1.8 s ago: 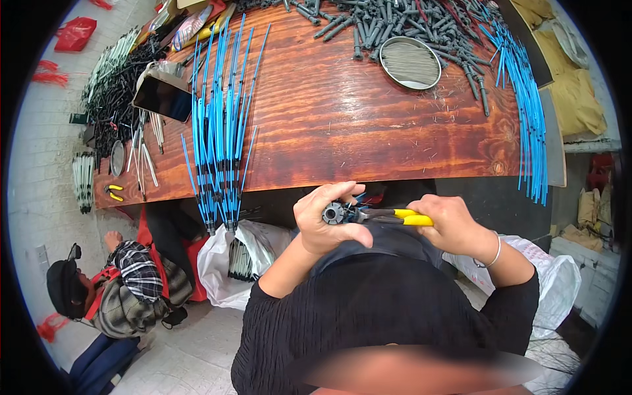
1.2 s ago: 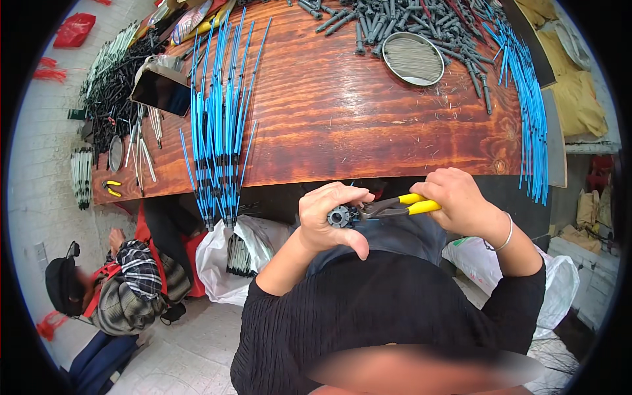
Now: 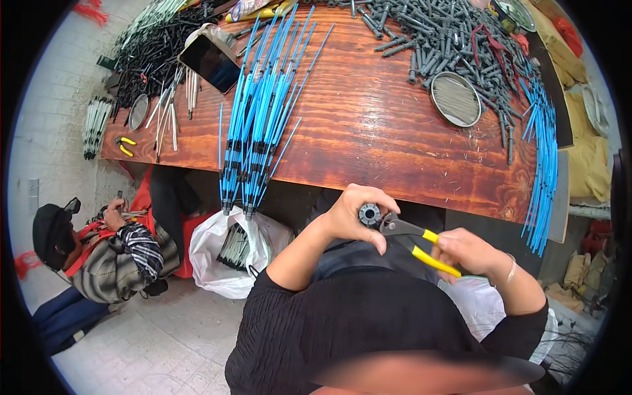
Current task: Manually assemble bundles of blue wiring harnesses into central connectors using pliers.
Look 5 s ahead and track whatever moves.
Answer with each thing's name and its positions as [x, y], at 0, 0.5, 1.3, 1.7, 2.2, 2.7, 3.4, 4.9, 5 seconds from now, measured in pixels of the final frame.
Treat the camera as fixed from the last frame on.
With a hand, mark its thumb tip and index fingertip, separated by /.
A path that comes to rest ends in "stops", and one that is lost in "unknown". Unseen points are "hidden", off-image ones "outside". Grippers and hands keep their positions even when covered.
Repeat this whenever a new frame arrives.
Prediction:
large yellow-handled pliers: [418, 241] [416, 244] [423, 229] [418, 231] [459, 187] [499, 182] stops
blue rib assembly with gray hub: [369, 214] [365, 217] [374, 222] [372, 222] [343, 204] [413, 226] [386, 184] [365, 213] [367, 212]
left hand: [390, 247]/[393, 215] [392, 245]/[394, 222] [403, 249]/[394, 217] [398, 249]/[388, 218] [317, 188]/[313, 184] [246, 164]/[261, 173] [353, 209]/[364, 189] [366, 232]/[363, 213] [366, 232]/[368, 213]
right hand: [435, 244]/[441, 217] [429, 269]/[426, 265] [436, 245]/[435, 221] [422, 245]/[431, 239] [464, 195]/[472, 188] [461, 199]/[474, 172] [391, 238]/[392, 221] [371, 223]/[378, 212] [372, 224]/[380, 212]

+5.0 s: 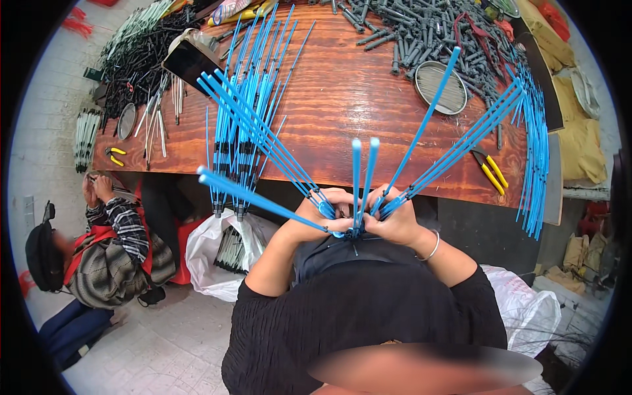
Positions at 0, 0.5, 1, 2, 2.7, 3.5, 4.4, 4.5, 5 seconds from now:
blue rib assembly with gray hub: [355, 205] [357, 210] [366, 213] [389, 208] [449, 173] [426, 200] [389, 233] stops
gray plastic tube connector: hidden hidden hidden hidden [369, 36] [362, 153] [379, 221] stops
left hand: [356, 226]/[357, 206] [361, 228]/[362, 204] [359, 221]/[359, 203] [371, 228]/[366, 218] [373, 44]/[371, 45] [362, 159]/[366, 136] [377, 232]/[387, 212] stops
right hand: [362, 217]/[368, 204] [368, 239]/[364, 200] [366, 224]/[368, 214] [375, 223]/[376, 217] [440, 193]/[435, 192] [425, 202]/[425, 196] [392, 245]/[393, 232] [393, 243]/[393, 230] [393, 240]/[392, 226]

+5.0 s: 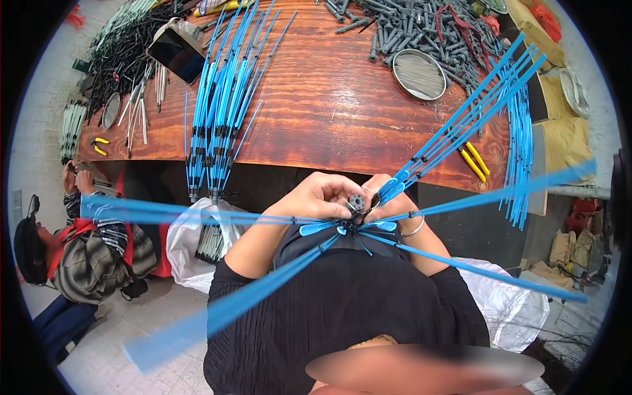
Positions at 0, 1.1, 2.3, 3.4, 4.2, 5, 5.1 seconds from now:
blue rib assembly with gray hub: [361, 213] [362, 214] [352, 165] [327, 182] [334, 187] stops
gray plastic tube connector: [355, 203] [362, 203] [354, 167] [328, 184] [330, 191] [331, 185] [331, 185]
left hand: [350, 212]/[361, 195] [355, 219]/[368, 199] [320, 159]/[306, 131] [328, 197]/[320, 173] [337, 199]/[328, 179] [340, 204]/[326, 185] [343, 202]/[329, 184]
right hand: [369, 224]/[369, 210] [364, 222]/[368, 208] [343, 185]/[347, 172] [332, 205]/[324, 180] [340, 195]/[338, 195] [341, 195]/[336, 190] [341, 194]/[336, 188]

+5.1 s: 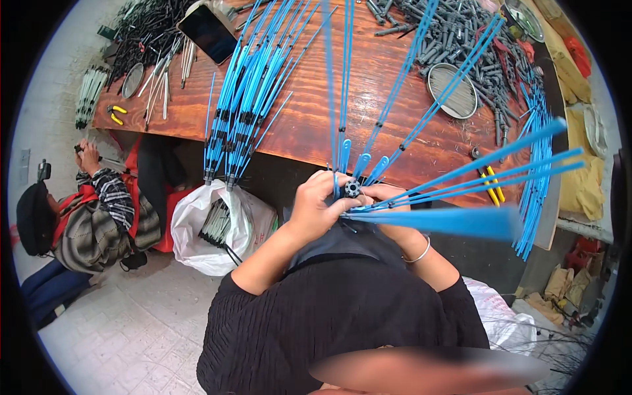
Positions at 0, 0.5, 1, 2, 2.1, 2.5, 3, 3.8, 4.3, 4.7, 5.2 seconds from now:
large yellow-handled pliers: [489, 179] [489, 179] [486, 172] [389, 217] [389, 216] [387, 229] [382, 232] [379, 232] [387, 214] [413, 215] [458, 166]
blue rib assembly with gray hub: [357, 188] [354, 195] [327, 183] [339, 203] [341, 202] [335, 200] [324, 198] [327, 196] [350, 199] [390, 190] [286, 103]
gray plastic tube connector: [352, 189] [350, 196] [334, 186] [344, 199] [346, 198] [344, 198] [341, 197] [346, 199] [356, 198] [374, 196] hidden
left hand: [361, 208]/[350, 188] [362, 208]/[353, 193] [353, 199]/[348, 192] [363, 231]/[362, 202] [365, 231]/[364, 202] [361, 232]/[361, 201] [348, 229]/[352, 200] [360, 232]/[356, 198] [378, 224]/[360, 196] [393, 210]/[378, 193] [307, 89]/[273, 90]
right hand: [360, 200]/[356, 192] [368, 207]/[368, 194] [490, 186]/[491, 176] [400, 232]/[395, 214] [399, 232]/[395, 214] [391, 243]/[396, 228] [390, 253]/[382, 255] [392, 263]/[375, 256] [392, 228]/[394, 215] [414, 224]/[425, 220] [451, 173]/[461, 175]

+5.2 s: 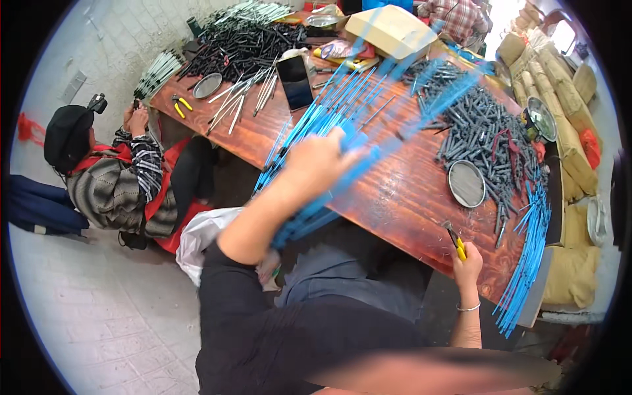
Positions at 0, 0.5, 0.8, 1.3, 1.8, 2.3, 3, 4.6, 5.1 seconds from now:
large yellow-handled pliers: [458, 244] [474, 244] [472, 244] [480, 250] stops
blue rib assembly with gray hub: [341, 163] [316, 126] stops
small bunch of blue ribs with black joints: hidden hidden hidden hidden hidden [531, 243] [545, 214] [508, 177] [468, 175]
dark red strap: [509, 148] [509, 148] [509, 148] [509, 148] [509, 148] [509, 148] [505, 133] [437, 95] [437, 95]
left hand: [364, 157]/[337, 150] [315, 91]/[300, 78] [211, 178]/[218, 166] [224, 189]/[222, 179] [261, 166]/[258, 148] [341, 175]/[347, 169] [398, 167]/[397, 157] [501, 111]/[500, 120] [462, 91]/[471, 100]
right hand: [451, 250]/[460, 253] [467, 250]/[479, 253] [469, 250]/[481, 249] [505, 252]/[506, 256] [525, 262]/[524, 267] [523, 265]/[522, 271] [544, 245]/[540, 257] [483, 250]/[475, 247] [444, 248]/[438, 252]

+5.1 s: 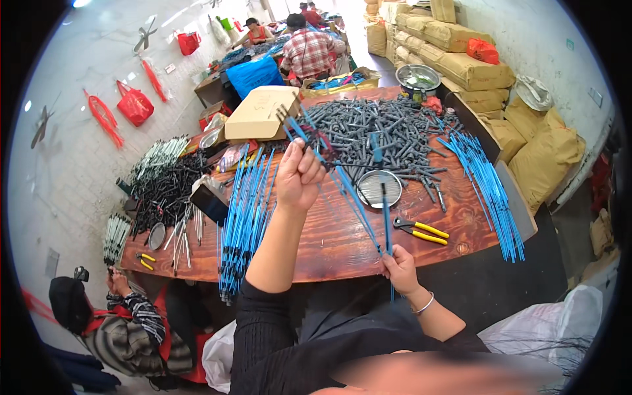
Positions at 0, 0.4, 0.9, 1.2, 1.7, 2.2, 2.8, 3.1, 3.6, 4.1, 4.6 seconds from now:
small bunch of blue ribs with black joints: [351, 193] [350, 203] [355, 209] [342, 207] [339, 211] [328, 213] [380, 183] [441, 190] [393, 189] [366, 186] [359, 217]
left hand: [295, 143]/[302, 145] [279, 153]/[287, 155] [294, 159]/[303, 163] [284, 160]/[292, 164] [280, 172]/[285, 179] [268, 171]/[271, 178] [279, 203]/[278, 216] [202, 241]/[202, 258] [355, 191]/[350, 178] [366, 195]/[364, 190] [333, 177]/[335, 175]
right hand: [386, 254]/[385, 260] [380, 257]/[378, 262] [379, 253]/[379, 259] [377, 254]/[379, 260] [372, 249]/[366, 249] [362, 223]/[358, 219] [377, 170]/[375, 178] [446, 159]/[440, 165] [393, 192]/[394, 202] [374, 204]/[377, 213] [375, 235]/[372, 259]

